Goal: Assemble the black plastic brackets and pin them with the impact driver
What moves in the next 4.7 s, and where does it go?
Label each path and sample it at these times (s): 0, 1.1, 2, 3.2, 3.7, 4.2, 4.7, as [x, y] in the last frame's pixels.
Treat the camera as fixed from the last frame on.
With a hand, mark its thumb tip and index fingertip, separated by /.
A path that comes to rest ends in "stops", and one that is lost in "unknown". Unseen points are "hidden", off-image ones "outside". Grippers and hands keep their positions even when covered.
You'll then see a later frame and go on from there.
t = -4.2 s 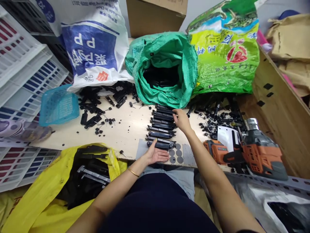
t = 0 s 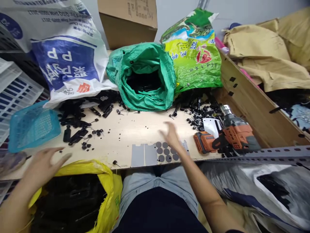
left hand: [71, 154]/[66, 150] [116, 119]/[109, 115] [135, 123]/[124, 118] [133, 114]/[128, 108] [141, 119]/[138, 113] [137, 129]/[132, 120] [137, 123]/[134, 115]
right hand: [160, 130]/[163, 122] [181, 114]/[185, 113] [160, 132]/[162, 128] [162, 133]/[163, 128] [177, 127]/[178, 125] [137, 131]/[135, 125] [164, 123]/[162, 118]

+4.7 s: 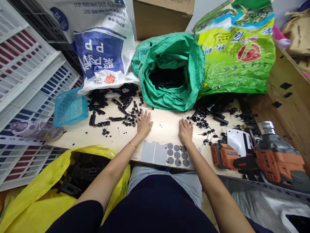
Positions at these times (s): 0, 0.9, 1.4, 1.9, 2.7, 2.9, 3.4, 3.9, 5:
black plastic bracket housing: hidden hidden [165, 112] hidden hidden hidden [166, 112] [186, 118] [180, 140]
black plastic bracket housing: hidden hidden hidden hidden hidden hidden [167, 110] [166, 122] [169, 117]
black plastic bracket housing: hidden hidden hidden hidden hidden hidden [171, 106] [180, 116] [180, 116]
left hand: [152, 121]/[150, 112] [143, 108]/[137, 101] [132, 101]/[129, 92] [132, 103]/[130, 95] [133, 104]/[130, 95] [133, 103]/[130, 94] [133, 103]/[130, 95] [167, 133]/[170, 123] [129, 106]/[129, 102]
right hand: [180, 126]/[179, 120] [182, 130]/[185, 124] [184, 128]/[185, 123] [159, 86]/[162, 79] [156, 85]/[159, 77] [159, 84]/[158, 76] [173, 116]/[173, 110] [182, 121]/[183, 119] [182, 145]/[184, 138]

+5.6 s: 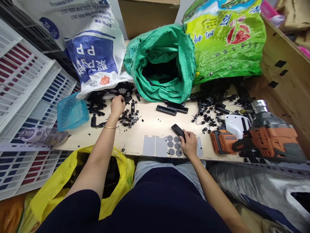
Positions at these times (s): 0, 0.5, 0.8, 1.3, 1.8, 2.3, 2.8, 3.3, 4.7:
black plastic bracket housing: [179, 132] [175, 136] [176, 136] [177, 135] [175, 137] [176, 137] [175, 136] [176, 136] [164, 134]
short black plastic link arm: [122, 100] [159, 129] [165, 129] [166, 134] [169, 134] [169, 133] [168, 131] [171, 131] [154, 129]
left hand: [123, 102]/[123, 100] [161, 133]/[162, 123] [164, 132]/[165, 130] [164, 134]/[168, 131] [170, 135]/[171, 131] [168, 132]/[169, 129] [171, 134]/[173, 132] [171, 131]/[174, 127] [163, 137]/[167, 132]
right hand: [181, 136]/[183, 130] [178, 141]/[180, 134] [179, 141]/[180, 135] [176, 138]/[178, 131] [175, 141]/[175, 131] [175, 140]/[173, 130] [175, 140]/[172, 129] [176, 140]/[174, 127] [192, 139]/[192, 141]

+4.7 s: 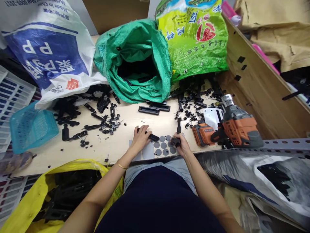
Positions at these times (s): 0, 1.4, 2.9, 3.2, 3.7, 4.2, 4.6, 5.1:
black plastic bracket housing: [149, 135] [166, 146] [157, 136] [157, 137] [158, 133] stops
short black plastic link arm: [138, 131] hidden [146, 150] [146, 150] [149, 145] [147, 143] stops
long black plastic bracket arm: [178, 129] [180, 126] [178, 135] [179, 135] [175, 137] stops
metal pin with black head: hidden hidden hidden hidden hidden [118, 121] [135, 130] [142, 131]
metal pin with black head: hidden hidden hidden hidden [177, 115] [179, 108] [169, 131] [169, 131]
left hand: [149, 138]/[152, 133] [167, 154]/[166, 146] [155, 137]/[159, 132] [155, 136]/[159, 132] [160, 135]/[164, 130] [117, 123]/[121, 121] [134, 132]/[137, 129] [141, 132]/[145, 131]
right hand: [175, 136]/[176, 138] [171, 133]/[170, 138] [164, 140]/[162, 131] [164, 139]/[161, 133] [176, 116]/[176, 112] [180, 110]/[179, 108] [170, 130]/[172, 128] [168, 131]/[168, 129]

